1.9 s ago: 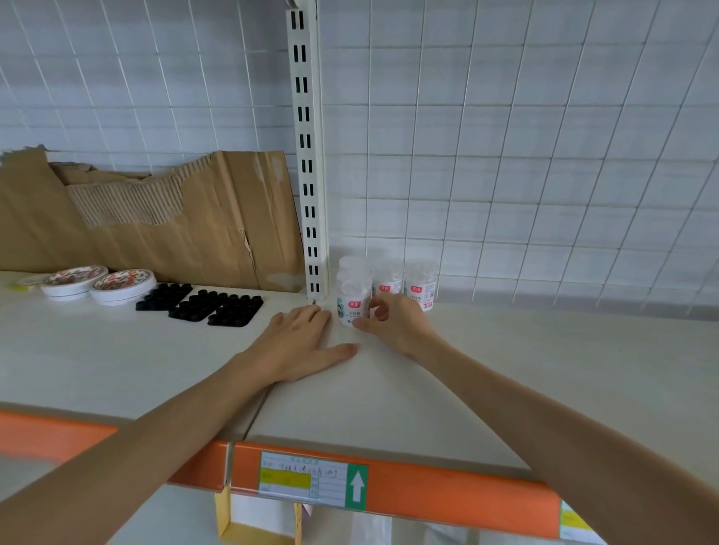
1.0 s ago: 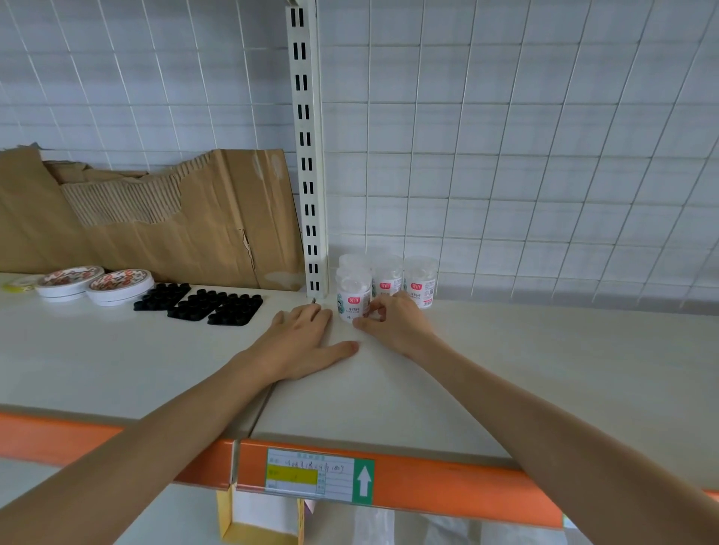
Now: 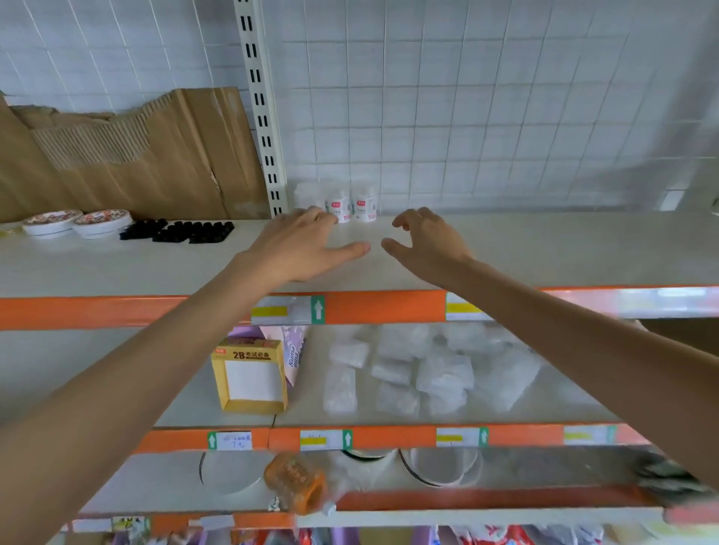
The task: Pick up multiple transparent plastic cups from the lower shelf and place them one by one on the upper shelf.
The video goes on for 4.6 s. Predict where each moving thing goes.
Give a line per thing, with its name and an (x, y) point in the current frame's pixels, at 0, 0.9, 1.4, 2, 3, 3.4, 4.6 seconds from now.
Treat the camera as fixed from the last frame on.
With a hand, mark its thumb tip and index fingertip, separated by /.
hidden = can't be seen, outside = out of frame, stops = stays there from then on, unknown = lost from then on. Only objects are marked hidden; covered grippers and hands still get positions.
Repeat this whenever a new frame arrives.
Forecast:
clear plastic cup with label: hidden hidden hidden (379, 305) (379, 303) (394, 340) (420, 244)
clear plastic cup with label: hidden hidden (488, 306) (446, 282) (448, 299) (456, 321) (498, 255)
left hand: (367, 244)/(334, 217) (551, 408)/(496, 365) (386, 341)/(379, 327) (379, 315)/(376, 298) (389, 313)/(371, 294) (406, 357)/(389, 327) (451, 266)/(414, 230)
right hand: (383, 238)/(396, 219) (581, 374)/(579, 358) (464, 334)/(467, 319) (447, 284)/(444, 262) (435, 307)/(450, 283) (447, 337)/(458, 307) (477, 275)/(493, 234)

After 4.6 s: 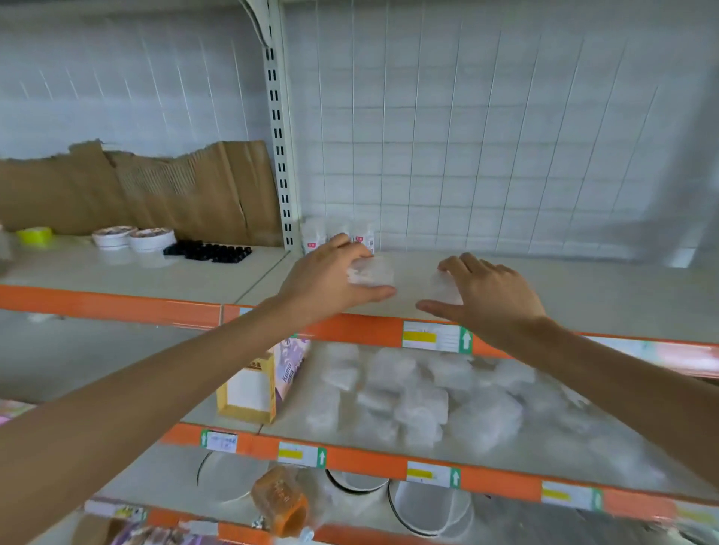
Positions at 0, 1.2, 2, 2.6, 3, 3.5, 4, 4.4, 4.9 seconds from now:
clear plastic cup with label: (372, 272) (368, 235) (373, 220) (372, 233) (372, 239) (364, 245) (343, 243) (337, 242) (335, 240)
clear plastic cup with label: (446, 288) (444, 250) stops
left hand: (394, 292)/(372, 260) (380, 255)/(371, 228) (367, 210)/(362, 218) (367, 232)/(368, 227) (365, 236)/(370, 228) (341, 278)/(334, 266) (335, 279)/(331, 268) stops
right hand: (420, 303)/(444, 269) (381, 223)/(377, 228) (378, 238)/(373, 223) (381, 253)/(384, 242) (376, 260)/(371, 244) (363, 267)/(371, 249) (341, 261)/(354, 247) (334, 256)/(350, 252) (333, 254)/(348, 252)

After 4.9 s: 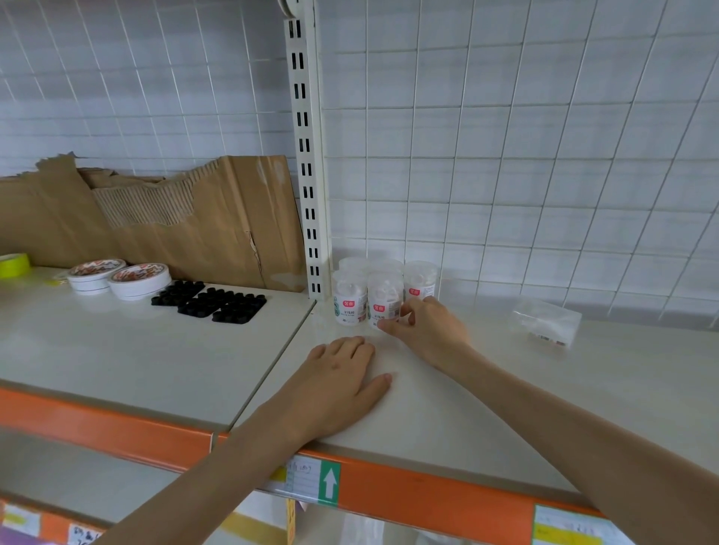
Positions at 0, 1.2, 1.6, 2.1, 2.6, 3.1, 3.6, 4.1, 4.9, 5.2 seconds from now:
clear plastic cup with label: (547, 323) (498, 330) (485, 310) (484, 304) (486, 305) (493, 314) (459, 313) (422, 305) stops
left hand: (389, 372)/(377, 346) (473, 328)/(457, 348) (489, 324)/(475, 311) (485, 320)/(469, 302) (478, 316)/(475, 296) (472, 322)/(471, 316) (418, 386)/(406, 355) (412, 385)/(405, 354) stops
right hand: (379, 319)/(399, 312) (512, 313)/(510, 325) (500, 325)/(498, 313) (499, 334)/(497, 301) (509, 335)/(503, 306) (502, 349)/(492, 317) (462, 349)/(469, 320) (417, 333)/(435, 308) (413, 335)/(439, 306) (429, 350)/(464, 314)

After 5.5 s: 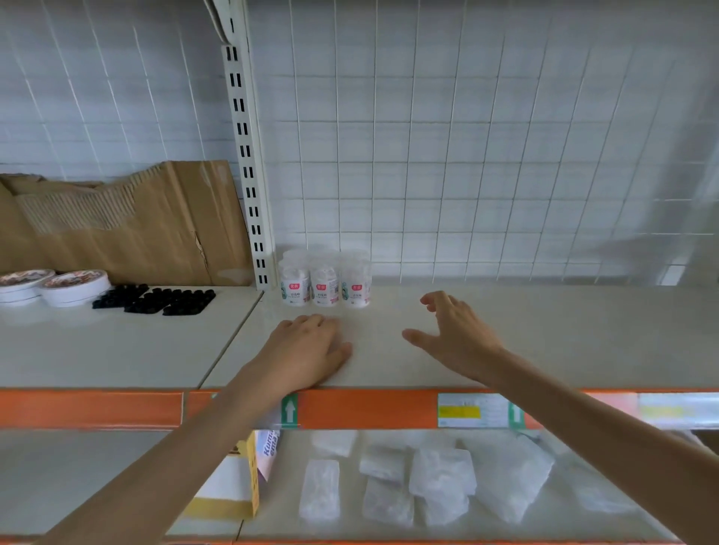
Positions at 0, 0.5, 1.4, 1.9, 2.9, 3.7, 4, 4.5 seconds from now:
clear plastic cup with label: hidden hidden (468, 405) (442, 377) (442, 366) (439, 463) (436, 524) (377, 366)
clear plastic cup with label: hidden hidden (505, 394) (478, 371) (485, 370) (507, 460) (519, 517) (499, 387)
left hand: (355, 342)/(337, 331) (517, 427)/(458, 355) (468, 429)/(438, 407) (451, 370)/(428, 367) (443, 384)/(431, 354) (435, 491)/(422, 444) outside/(422, 489) (371, 396)/(370, 338)
right hand: (403, 327)/(422, 294) (568, 408)/(573, 361) (524, 449)/(522, 420) (489, 371)/(477, 349) (486, 371)/(488, 345) (517, 477)/(513, 439) (526, 524)/(508, 470) (498, 389)/(485, 340)

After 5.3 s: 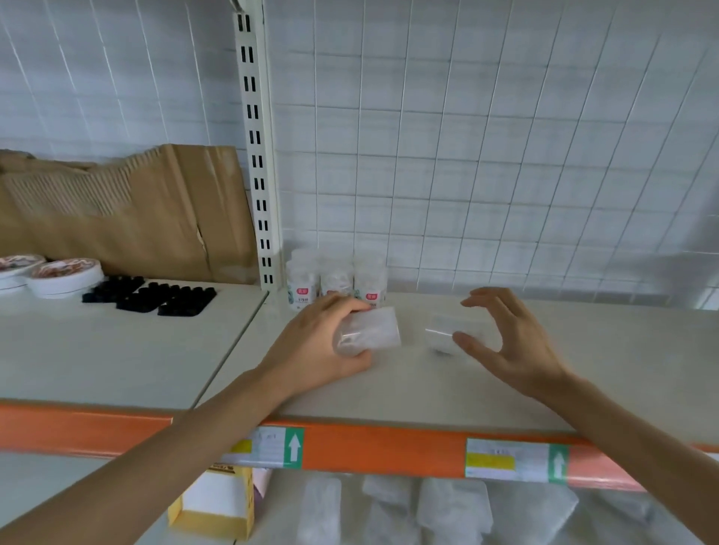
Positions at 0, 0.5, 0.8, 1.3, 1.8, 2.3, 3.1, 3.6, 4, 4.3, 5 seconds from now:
clear plastic cup with label: (368, 331) (357, 325) (358, 319) (358, 328) (362, 327) (357, 331) (350, 337) (302, 319) (298, 304) stops
left hand: (371, 354)/(370, 307) (356, 346)/(362, 302) (354, 337)/(363, 282) (350, 316)/(346, 318) (358, 327)/(347, 319) (360, 349)/(352, 324) (353, 363)/(343, 323) (315, 344)/(296, 308) (302, 326)/(291, 298) (299, 321)/(289, 300) (305, 326)/(280, 291)
right hand: (456, 333)/(462, 307) (388, 295)/(383, 286) (387, 306)/(374, 304) (374, 337)/(361, 327) (367, 355)/(374, 323) (365, 363)/(363, 328) (369, 377)/(362, 348) (365, 366)/(362, 345) (366, 364)/(359, 348) (366, 365)/(357, 353) (365, 362)/(358, 353)

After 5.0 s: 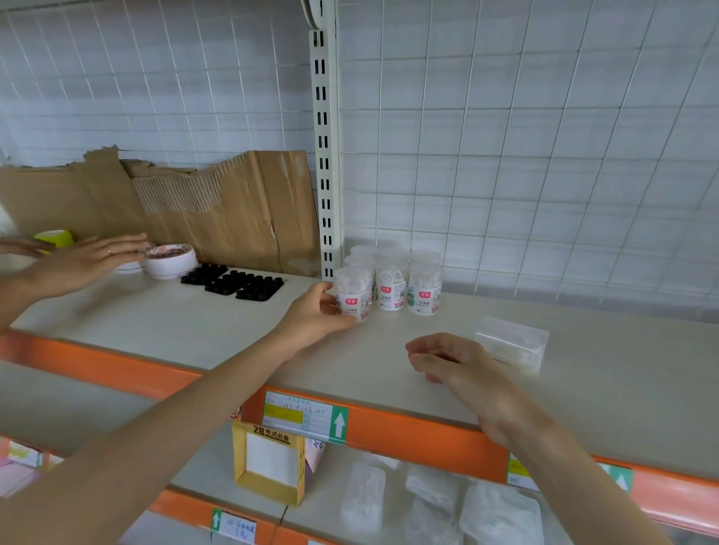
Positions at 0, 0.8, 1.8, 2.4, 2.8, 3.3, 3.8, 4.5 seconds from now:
clear plastic cup with label: (512, 343) (509, 342) (449, 321) (464, 322) (452, 316) stops
left hand: (358, 319)/(338, 285) (439, 330)/(440, 327) (437, 318)/(436, 319) (456, 329)/(454, 323) (439, 319)/(435, 310) (452, 321)/(449, 306) (442, 320)/(428, 304) (446, 336)/(444, 307)
right hand: (411, 356)/(405, 348) (510, 363)/(513, 324) (454, 354)/(450, 321) (455, 366)/(477, 322) (467, 355)/(471, 327) (458, 352)/(461, 320) (460, 352)/(465, 321) (461, 354)/(463, 328)

